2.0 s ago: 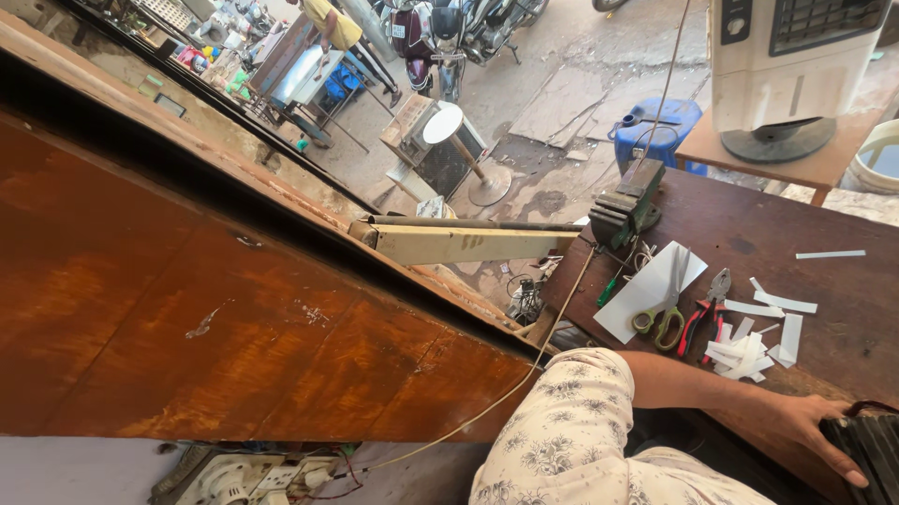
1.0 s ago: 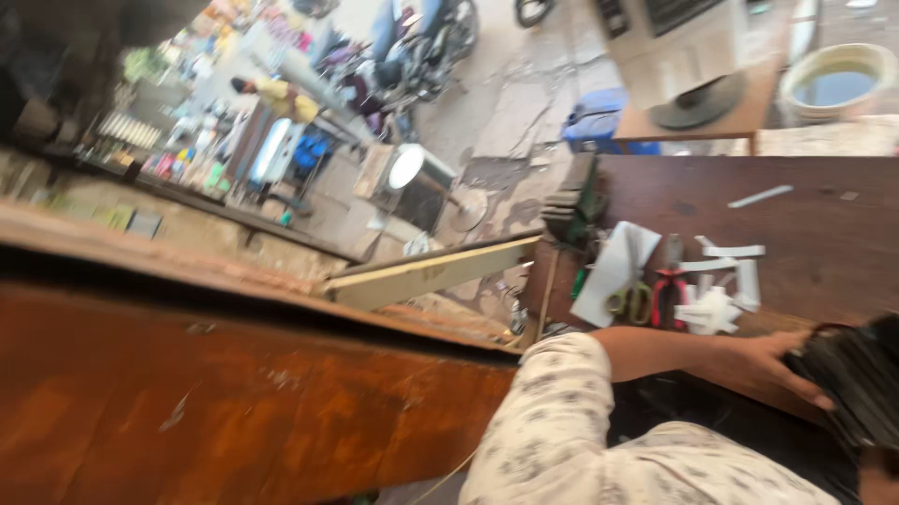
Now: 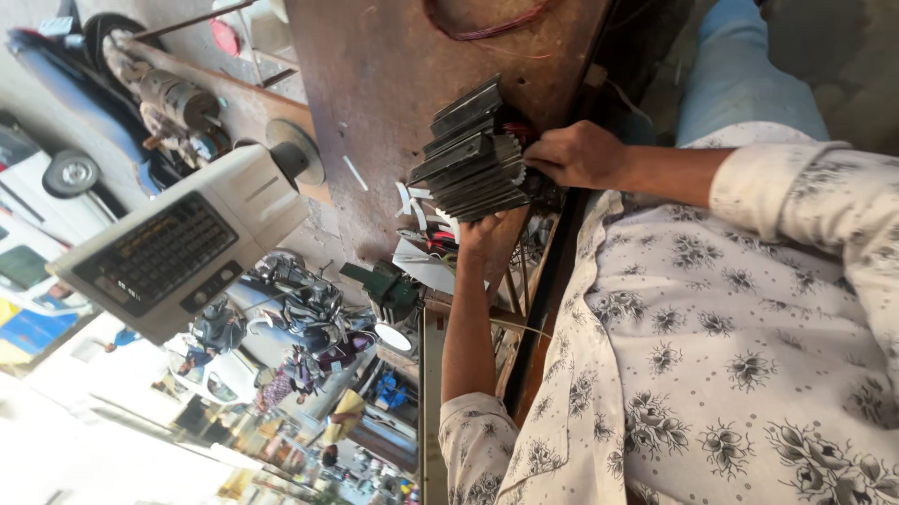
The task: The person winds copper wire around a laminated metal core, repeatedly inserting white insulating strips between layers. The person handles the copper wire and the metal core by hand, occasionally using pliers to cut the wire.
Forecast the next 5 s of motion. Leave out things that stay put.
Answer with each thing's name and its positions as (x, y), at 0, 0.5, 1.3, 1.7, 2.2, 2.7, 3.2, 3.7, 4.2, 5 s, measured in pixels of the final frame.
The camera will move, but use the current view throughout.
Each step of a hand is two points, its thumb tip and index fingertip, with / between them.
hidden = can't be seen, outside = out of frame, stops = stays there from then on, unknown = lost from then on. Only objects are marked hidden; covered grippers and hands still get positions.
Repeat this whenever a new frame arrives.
black finned motor stator: (475, 157) (471, 159) (467, 164) (469, 165) (468, 172) (461, 194) (451, 212) (473, 172) (486, 136) (453, 109)
left hand: (502, 209)/(493, 188) (500, 203)/(499, 199) (487, 200)/(500, 193) (499, 198)/(495, 189) (496, 208)/(497, 198) (484, 228)/(477, 219) (471, 236)/(465, 226) (511, 219)/(497, 208) (518, 177)/(486, 150) (545, 154)/(505, 134)
right hand: (534, 167)/(531, 156) (538, 170)/(534, 150) (546, 184)/(496, 180) (542, 173)/(522, 158) (533, 175)/(539, 166) (542, 189)/(515, 177) (539, 195)/(511, 185) (547, 181)/(515, 169) (521, 174)/(519, 125) (539, 157)/(522, 143)

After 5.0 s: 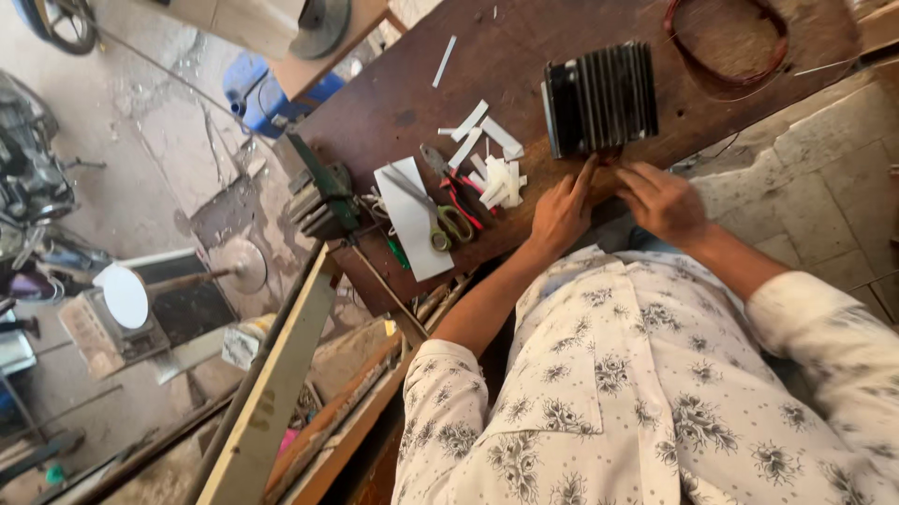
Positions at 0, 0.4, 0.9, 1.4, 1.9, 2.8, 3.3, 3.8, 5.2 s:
black finned motor stator: (600, 98) (596, 96) (593, 95) (597, 98) (593, 100) (592, 98) (590, 92) (571, 110) (576, 89)
left hand: (596, 197)/(592, 156) (592, 169)/(588, 150) (581, 171)/(578, 144) (597, 172)/(586, 147) (572, 153)/(537, 104) (594, 185)/(552, 163) (565, 94)/(579, 95) (542, 103)/(517, 84) (618, 136)/(606, 114)
right hand: (622, 188)/(622, 166) (610, 162)/(598, 151) (601, 165)/(583, 142) (599, 164)/(588, 151) (590, 148)/(646, 101) (650, 116)/(673, 78) (633, 77)/(634, 61) (654, 143)/(653, 107) (634, 115)/(604, 108)

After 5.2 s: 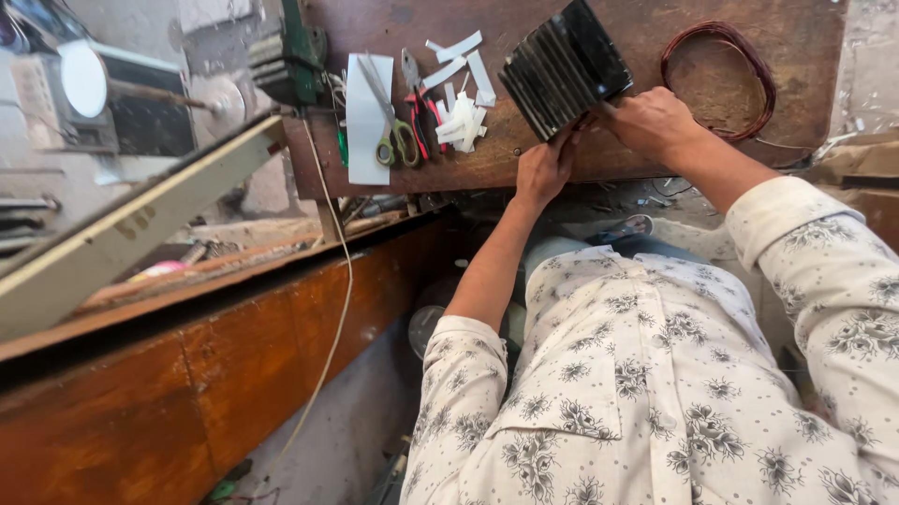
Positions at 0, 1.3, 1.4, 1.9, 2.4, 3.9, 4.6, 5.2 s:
black finned motor stator: (565, 70) (577, 71) (575, 68) (554, 73) (529, 74) (517, 62) (521, 60) (548, 68)
copper wire coil: (718, 81) (718, 81) (718, 81) (718, 81) (718, 81) (718, 81) (718, 81) (705, 96)
left hand: (581, 135)/(579, 108) (585, 118)/(525, 101) (580, 112)/(524, 99) (480, 42)/(485, 32) (517, 54)/(525, 59) (480, 8)/outside (477, 71)/(477, 31) (551, 197)/(557, 181)
right hand: (606, 123)/(585, 104) (618, 106)/(627, 66) (619, 104)/(625, 66) (589, 133)/(607, 112) (551, 114)/(561, 110) (558, 102)/(577, 80) (515, 155)/(523, 110) (655, 73)/(666, 71)

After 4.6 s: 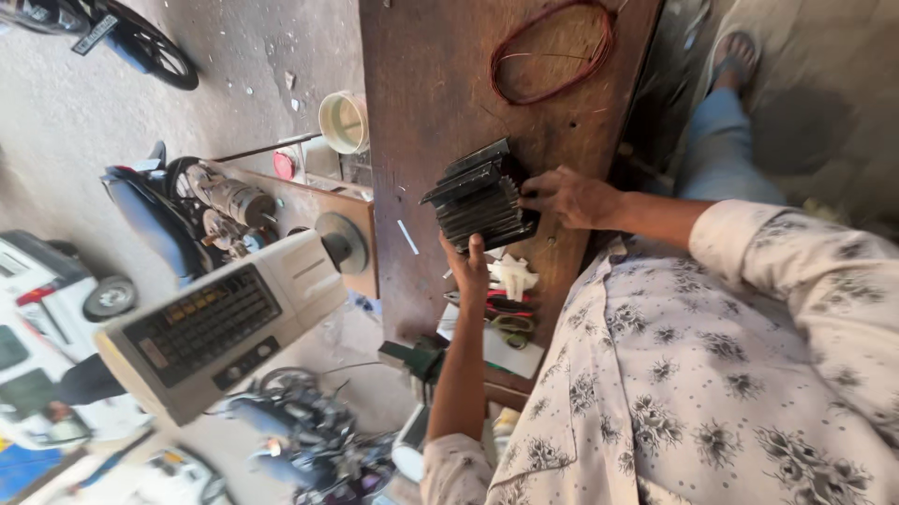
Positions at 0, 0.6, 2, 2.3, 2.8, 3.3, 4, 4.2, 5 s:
copper wire coil: (552, 50) (548, 59) (630, 201) (653, 182) (598, 189) (589, 237) (589, 201) (601, 202) (602, 241)
left hand: (477, 236)/(452, 221) (602, 215)/(589, 205) (616, 191)/(632, 187) (604, 178)/(626, 174) (615, 192)/(637, 179) (557, 254)/(577, 263) (567, 233)/(593, 241) (588, 236)/(620, 242) (585, 259)/(609, 272)
right hand: (560, 216)/(520, 203) (521, 87)/(523, 75) (672, 157)/(657, 155) (691, 106)/(689, 129) (671, 228)/(658, 199) (598, 179)/(576, 164) outside (614, 131)/(572, 72) (649, 206)/(602, 202)

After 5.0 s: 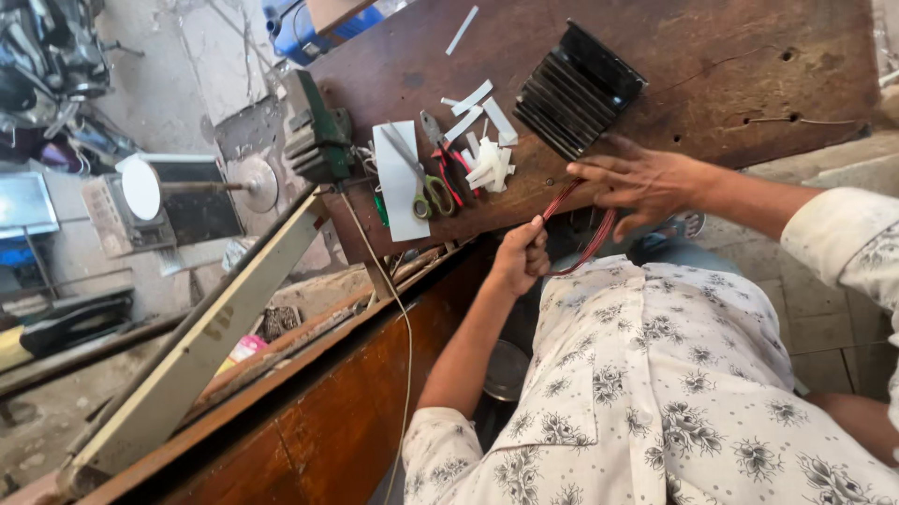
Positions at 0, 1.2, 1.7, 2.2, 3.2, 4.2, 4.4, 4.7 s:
copper wire coil: (579, 224) (575, 236) (571, 233) (557, 234) (557, 232) (587, 182) (609, 169) (636, 161)
left hand: (533, 220)/(531, 244) (512, 237)/(525, 247) (519, 228)/(519, 252) (502, 229)/(506, 250) (522, 273)/(494, 266) (544, 99)/(536, 78) (559, 70)/(547, 89) (578, 26)/(561, 56)
right hand: (618, 240)/(599, 204) (623, 197)/(619, 168) (593, 224)/(592, 191) (610, 243)/(606, 213) (617, 231)/(634, 203) (610, 183)/(608, 164) (631, 160)/(638, 141) (648, 165)/(663, 143)

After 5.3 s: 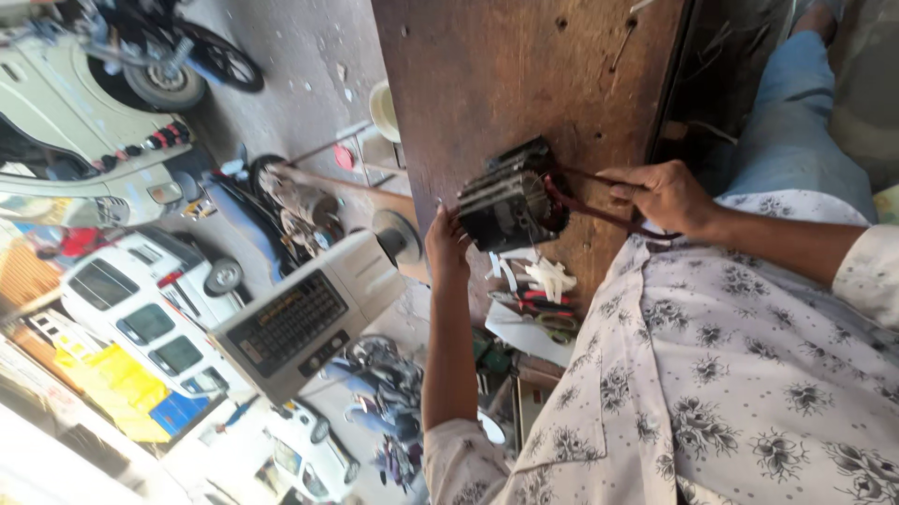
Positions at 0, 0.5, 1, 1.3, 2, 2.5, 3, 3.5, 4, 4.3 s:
black finned motor stator: (508, 199) (513, 201) (515, 203) (516, 203) (515, 204) (515, 204) (515, 207) (508, 211) (499, 219) (494, 223)
copper wire coil: (590, 201) (573, 199) (552, 198) (552, 200) (550, 201) (548, 200) (545, 205) (536, 210) (529, 212) (525, 213)
left hand: (446, 208)/(465, 206) (496, 211)/(507, 195) (494, 208)/(505, 200) (490, 208)/(500, 200) (492, 221)/(494, 210) (502, 210)/(505, 193) (470, 210)/(481, 203) (479, 220)/(487, 205) (440, 219)/(465, 212) (434, 224)/(459, 219)
right hand: (611, 192)/(598, 173) (595, 182)/(555, 175) (562, 196)/(554, 191) (569, 195)/(549, 184) (564, 205)/(545, 192) (560, 204)/(547, 195) (544, 186)/(557, 197) (542, 198)/(549, 201) (534, 197)/(547, 212) (529, 199)/(540, 217)

